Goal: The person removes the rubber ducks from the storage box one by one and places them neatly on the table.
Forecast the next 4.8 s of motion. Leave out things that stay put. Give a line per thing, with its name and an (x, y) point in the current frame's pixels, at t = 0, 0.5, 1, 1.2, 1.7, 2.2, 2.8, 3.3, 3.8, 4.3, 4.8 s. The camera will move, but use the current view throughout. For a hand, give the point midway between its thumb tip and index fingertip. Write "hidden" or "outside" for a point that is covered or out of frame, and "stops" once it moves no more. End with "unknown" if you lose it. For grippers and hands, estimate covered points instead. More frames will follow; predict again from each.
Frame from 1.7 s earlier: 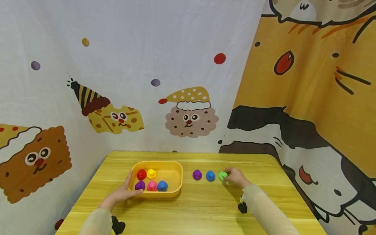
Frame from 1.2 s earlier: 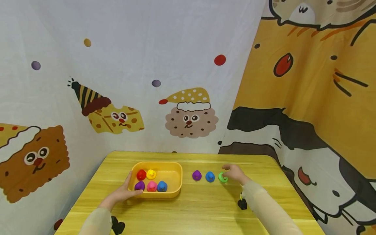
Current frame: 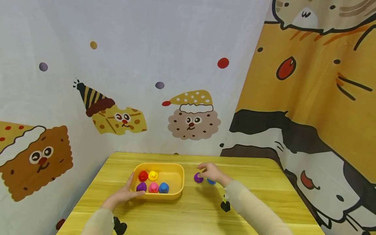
right hand: (198, 173) (187, 175) (177, 174) (175, 174) (169, 178) (165, 182) (164, 186) stops

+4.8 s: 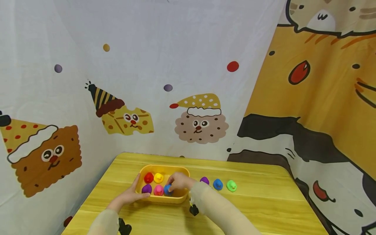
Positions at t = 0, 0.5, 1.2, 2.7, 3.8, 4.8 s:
blue rubber duck: (168, 190) (169, 186) (176, 180) (203, 170) (227, 169) (243, 178)
right hand: (168, 190) (169, 186) (176, 181) (204, 169) (229, 169) (244, 177)

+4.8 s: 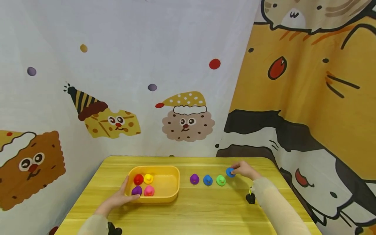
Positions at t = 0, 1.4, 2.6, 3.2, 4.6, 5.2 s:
blue rubber duck: (230, 172) (234, 180) stops
right hand: (232, 171) (235, 180) (235, 177) (223, 168) (185, 169) (176, 171)

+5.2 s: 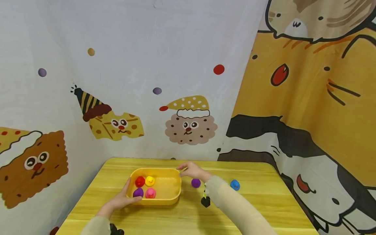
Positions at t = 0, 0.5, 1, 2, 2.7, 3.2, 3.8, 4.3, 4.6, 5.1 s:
pink rubber duck: (150, 193) (150, 193) (150, 193) (150, 193) (150, 193) (150, 194) (150, 194) (151, 191) (156, 186) (164, 181)
right hand: (178, 173) (171, 176) (167, 178) (158, 185) (152, 192) (151, 195) (151, 196) (152, 192) (156, 187) (164, 182)

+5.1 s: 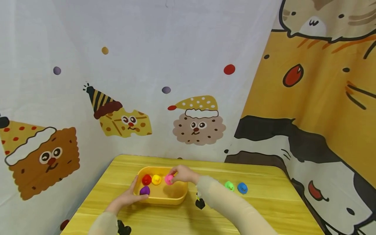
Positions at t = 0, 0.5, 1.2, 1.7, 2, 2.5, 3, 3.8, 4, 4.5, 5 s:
pink rubber duck: (170, 180) (177, 177) (185, 177) (195, 180) (200, 185) (203, 197) stops
right hand: (170, 180) (177, 178) (186, 177) (196, 181) (202, 187) (204, 198) (204, 201) (204, 199) (205, 196) (200, 187) (178, 178)

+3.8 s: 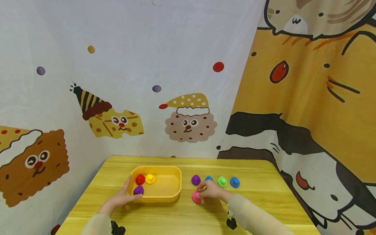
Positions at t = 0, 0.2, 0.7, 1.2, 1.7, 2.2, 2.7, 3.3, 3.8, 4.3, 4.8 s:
right hand: (198, 195) (198, 193) (193, 184) (171, 176) (162, 172) (162, 174) (155, 178) (151, 179) stops

